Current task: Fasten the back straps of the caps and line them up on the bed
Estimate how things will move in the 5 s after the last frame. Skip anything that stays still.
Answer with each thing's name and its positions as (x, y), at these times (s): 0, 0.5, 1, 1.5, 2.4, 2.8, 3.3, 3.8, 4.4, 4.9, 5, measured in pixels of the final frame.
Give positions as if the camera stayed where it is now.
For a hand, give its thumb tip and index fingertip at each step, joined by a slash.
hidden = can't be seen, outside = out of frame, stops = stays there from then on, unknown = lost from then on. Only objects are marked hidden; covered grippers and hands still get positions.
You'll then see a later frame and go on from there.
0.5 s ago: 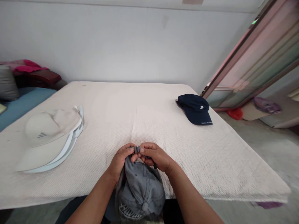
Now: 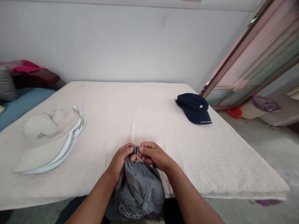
left hand: (135, 148)/(136, 152) (135, 147)/(136, 151) (136, 148)/(137, 148) (136, 151)/(136, 151) (139, 151)/(138, 152) (137, 149)/(137, 150) (138, 149)/(137, 149) (139, 151)/(139, 153) (138, 152)/(138, 155) (142, 159)/(142, 160) (143, 159)/(142, 160)
right hand: (139, 148)/(141, 156) (140, 147)/(143, 152) (140, 149)/(143, 153) (140, 152)/(142, 154) (140, 148)/(142, 149) (141, 148)/(142, 150) (142, 150)/(141, 150) (143, 152)/(144, 154) (143, 147)/(143, 148) (145, 153)/(144, 152) (146, 153)/(145, 153)

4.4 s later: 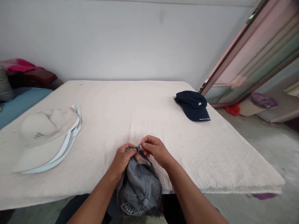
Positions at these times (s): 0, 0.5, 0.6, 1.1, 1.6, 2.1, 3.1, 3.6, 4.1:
left hand: (137, 150)/(137, 153) (141, 156)/(141, 157) (142, 157)/(141, 158) (140, 156)/(139, 157) (143, 158)/(141, 160) (144, 158)/(141, 158) (143, 156)/(142, 156) (141, 157)/(139, 157) (137, 155)/(134, 156)
right hand: (142, 145)/(142, 146) (143, 150)/(143, 150) (145, 150)/(144, 151) (143, 153)/(145, 156) (145, 158)/(146, 159) (146, 156)/(149, 158) (144, 155)/(147, 156) (142, 160)/(141, 155) (143, 156)/(144, 153)

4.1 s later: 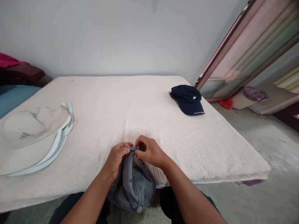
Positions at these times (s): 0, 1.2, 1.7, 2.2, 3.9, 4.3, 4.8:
gray cap with white lettering: (134, 185) (139, 182) (109, 152) (116, 144) (162, 101) stops
left hand: (131, 151)/(128, 152) (134, 165)/(136, 159) unknown
right hand: (137, 152)/(137, 149) (142, 139)/(143, 136) (145, 144)/(141, 145) (151, 142)/(146, 136) unknown

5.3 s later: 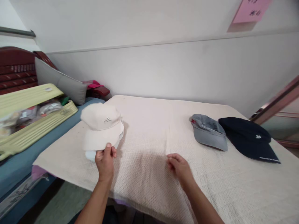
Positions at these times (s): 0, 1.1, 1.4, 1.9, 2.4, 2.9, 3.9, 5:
beige baseball cap: (101, 126) (175, 195) (181, 202) (182, 207) (184, 207) (186, 212) (186, 214) (187, 218)
left hand: (111, 144)/(113, 150) (159, 159)/(160, 158) (169, 182)/(170, 173) (174, 169)/(175, 165) (178, 167)/(177, 163) (179, 168)/(180, 168) (182, 171)/(183, 170) (182, 174)/(182, 173)
right hand: (169, 158)/(169, 158) (206, 188)/(193, 177) (218, 187)/(202, 176) (215, 165)/(209, 165) (221, 156)/(213, 156) (196, 168)/(196, 177) (196, 173)/(196, 176) (194, 176)/(197, 181)

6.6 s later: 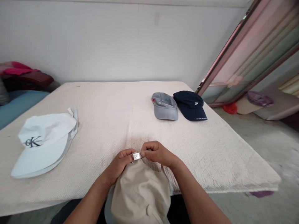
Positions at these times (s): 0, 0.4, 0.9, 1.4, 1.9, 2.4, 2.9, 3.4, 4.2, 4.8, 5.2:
beige baseball cap: (140, 191) (140, 191) (139, 191) (139, 191) (139, 192) (139, 194) (139, 193) (139, 194) (139, 196) (138, 198) (138, 200)
left hand: (137, 155)/(138, 157) (136, 155)/(137, 158) (136, 155)/(137, 158) (136, 156)/(137, 157) (137, 159)/(138, 157) (137, 159)/(138, 159) (135, 159)/(135, 154) (136, 158)/(133, 161) (138, 160)/(138, 163) (136, 161)/(138, 165) (137, 167)/(140, 169)
right hand: (141, 154)/(144, 157) (140, 150)/(140, 151) (140, 155)/(137, 151) (141, 151)/(138, 151) (142, 155)/(140, 152) (141, 157)/(139, 153) (143, 154)/(146, 158) (142, 155)/(145, 157) (140, 160)/(137, 155) (137, 165)/(137, 160) (136, 167)/(136, 163)

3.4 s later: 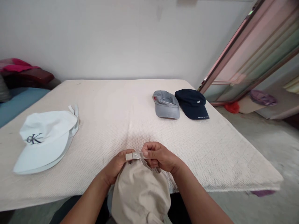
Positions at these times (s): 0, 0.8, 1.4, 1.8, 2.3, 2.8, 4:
beige baseball cap: (141, 192) (140, 194) (140, 196) (140, 197) (139, 197) (133, 180) (108, 134)
left hand: (137, 156)/(134, 159) (139, 158)/(139, 161) (138, 159)/(139, 163) (138, 165)/(141, 167) (137, 164)/(141, 164) (121, 141)/(128, 146) (93, 135)/(95, 129)
right hand: (144, 154)/(146, 155) (141, 158)/(139, 153) (138, 163)/(138, 158) (137, 165)/(137, 161) (141, 162)/(139, 157) (143, 152)/(143, 153) (140, 140)/(139, 138)

